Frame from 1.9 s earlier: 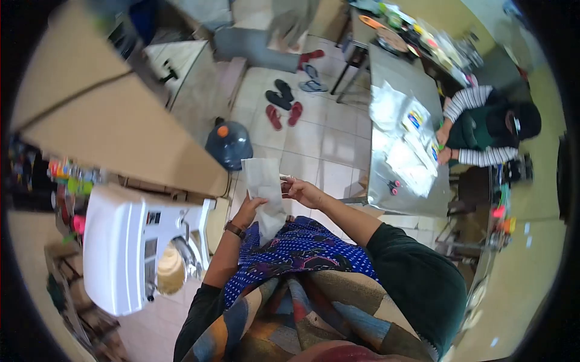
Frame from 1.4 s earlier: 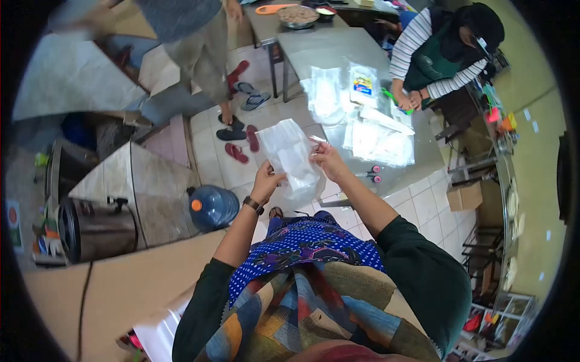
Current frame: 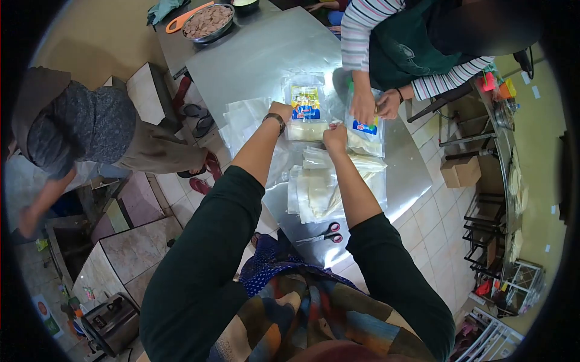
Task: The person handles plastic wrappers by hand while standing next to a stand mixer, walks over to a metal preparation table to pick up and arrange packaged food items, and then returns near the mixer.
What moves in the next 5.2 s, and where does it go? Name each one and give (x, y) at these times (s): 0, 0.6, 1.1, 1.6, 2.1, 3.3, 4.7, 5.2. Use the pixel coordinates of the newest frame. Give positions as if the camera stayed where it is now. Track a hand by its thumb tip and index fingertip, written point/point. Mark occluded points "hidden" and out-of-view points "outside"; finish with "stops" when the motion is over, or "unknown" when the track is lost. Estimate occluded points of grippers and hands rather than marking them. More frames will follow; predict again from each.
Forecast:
clear mayonnaise pouch with blue and yellow label: (306, 105) (281, 85) (182, 282) outside outside (240, 350) stops
left hand: (291, 106)/(289, 111) (264, 99)/(264, 103) (188, 305)/(185, 286) outside outside (247, 356)/(248, 354) outside (246, 360)/(247, 357)
right hand: (330, 131)/(333, 127) (324, 96)/(325, 89) (176, 284)/(146, 242) outside outside (242, 358)/(242, 354) stops

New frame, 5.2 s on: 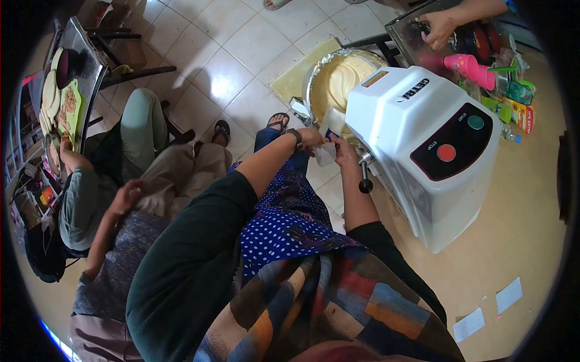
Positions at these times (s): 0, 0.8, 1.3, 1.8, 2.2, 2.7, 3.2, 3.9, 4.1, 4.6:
clear mayonnaise pouch with blue and yellow label: (331, 137) (328, 147) (333, 143) (328, 145) (325, 149) (292, 149) (278, 154) (242, 40) outside (450, 289)
left hand: (322, 152)/(319, 146) (325, 160)/(320, 151) (330, 154)/(323, 155) (317, 159)/(319, 158) (319, 160)/(317, 162) (289, 166)/(283, 165) (272, 163)/(267, 161) (218, 63)/(210, 64) outside (423, 313)/(443, 300)
right hand: (330, 134)/(331, 132) (337, 124)/(339, 124) (333, 124)/(332, 123) (328, 123)/(324, 122) (330, 118)/(329, 118) (323, 121)/(327, 112) (317, 127)/(318, 122) (343, 208)/(342, 199) (337, 209)/(339, 201) (348, 247)/(355, 238)

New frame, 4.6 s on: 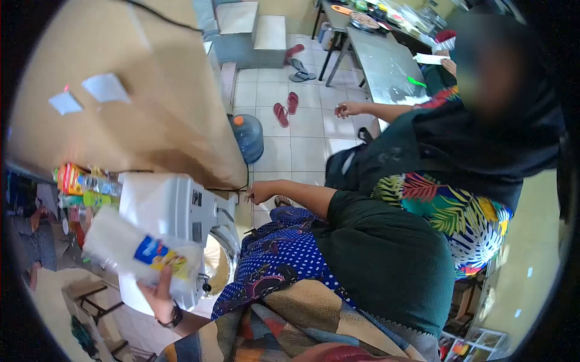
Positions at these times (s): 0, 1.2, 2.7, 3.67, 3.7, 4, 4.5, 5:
clear mayonnaise pouch with blue and yellow label: (145, 252) (293, 185) (440, 117) (412, 121) (412, 120) (418, 117) (418, 117) hidden
clear mayonnaise pouch with blue and yellow label: hidden (409, 149) (409, 149) (390, 147) (389, 145) (394, 130) (413, 133) (395, 135)
left hand: (167, 269)/(150, 254) (305, 219)/(299, 208) (408, 142)/(404, 147) (388, 144)/(388, 142) (387, 143)/(386, 142) (394, 129)/(393, 127) (419, 129)/(410, 120) (410, 138)/(405, 135)
right hand: (255, 202)/(246, 203) (326, 209)/(313, 199) (449, 126)/(448, 118) (422, 125)/(423, 117) (423, 124)/(424, 116) (424, 118)/(423, 111) (423, 121)/(416, 115) (406, 130)/(401, 112)

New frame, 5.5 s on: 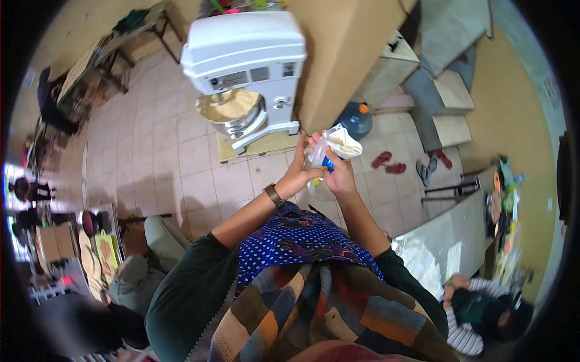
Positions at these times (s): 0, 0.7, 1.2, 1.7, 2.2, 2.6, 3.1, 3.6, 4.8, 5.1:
clear mayonnaise pouch with blue and yellow label: (330, 160) (239, 120) (231, 113) (233, 116) (234, 113) (237, 114) (234, 114) (240, 120) (230, 130) (261, 114)
left hand: (324, 170)/(306, 131) (242, 125)/(240, 128) (230, 122)/(235, 122) (235, 127)/(234, 125) (234, 113)/(234, 119) (234, 125)/(236, 122) (236, 121)/(240, 124) (241, 127)/(241, 132) (228, 136)/(230, 141) (261, 117)/(261, 126)
right hand: (328, 149)/(325, 135) (230, 121)/(231, 127) (222, 110)/(226, 113) (228, 113)/(231, 116) (229, 105)/(236, 104) (235, 111)/(238, 112) (226, 111)/(227, 113) (230, 115)/(233, 117) (268, 126)/(267, 125) (273, 124)/(278, 125)

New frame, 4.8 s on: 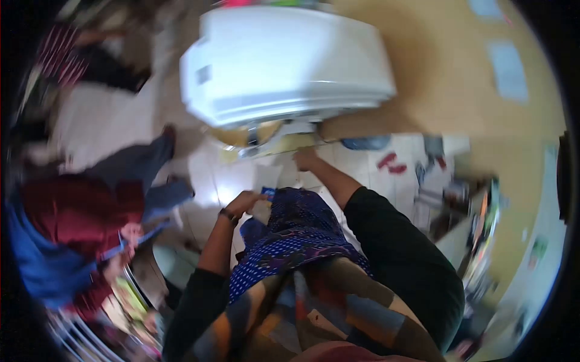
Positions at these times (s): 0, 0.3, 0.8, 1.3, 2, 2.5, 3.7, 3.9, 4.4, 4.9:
clear mayonnaise pouch with blue and yellow label: (266, 193) (312, 190) (408, 269) (413, 291) hidden hidden hidden hidden hidden hidden
clear mayonnaise pouch with blue and yellow label: hidden hidden hidden hidden (436, 308) (433, 292) (383, 225) (354, 204) (280, 184) (259, 151)
left hand: (264, 199)/(264, 201) (315, 191)/(311, 197) (401, 277)/(400, 272) (404, 302)/(410, 295) (426, 306)/(422, 298) (434, 288)/(432, 287) (379, 234)/(393, 217) (359, 215)/(360, 185) (285, 181)/(282, 178) (260, 150)/(262, 152)
right hand: (301, 165)/(298, 160) (327, 199)/(327, 190) (393, 279)/(395, 272) (415, 298)/(409, 300) (434, 308)/(432, 304) (425, 294)/(424, 291) (384, 227)/(376, 211) (361, 201)/(351, 188) (271, 165)/(269, 164) (248, 133)/(248, 132)

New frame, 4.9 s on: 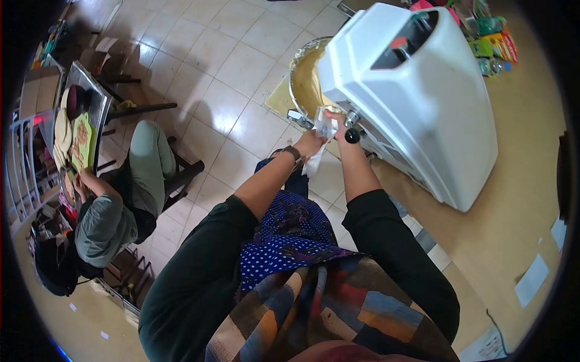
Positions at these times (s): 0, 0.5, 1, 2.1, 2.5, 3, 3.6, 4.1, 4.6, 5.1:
clear mayonnaise pouch with blue and yellow label: (322, 136) (320, 130) (315, 128) (318, 132) (321, 131) (314, 131) (281, 166) (272, 169) (263, 164) (72, 103)
left hand: (327, 138)/(326, 139) (324, 135)/(324, 139) (320, 131)/(319, 134) (320, 135)/(316, 135) (322, 134)/(319, 137) (317, 133)/(312, 134) (286, 167)/(286, 171) (277, 171)/(275, 175) (265, 167)/(267, 169) (103, 116)/(80, 97)
right hand: (326, 111)/(324, 109) (317, 112)/(315, 117) (318, 107)/(315, 109) (324, 110)/(327, 109) (325, 111)/(323, 111) (325, 116)/(325, 116) (344, 124)/(344, 117) (354, 143)/(351, 135) (355, 214)/(354, 207) (368, 214)/(370, 207)

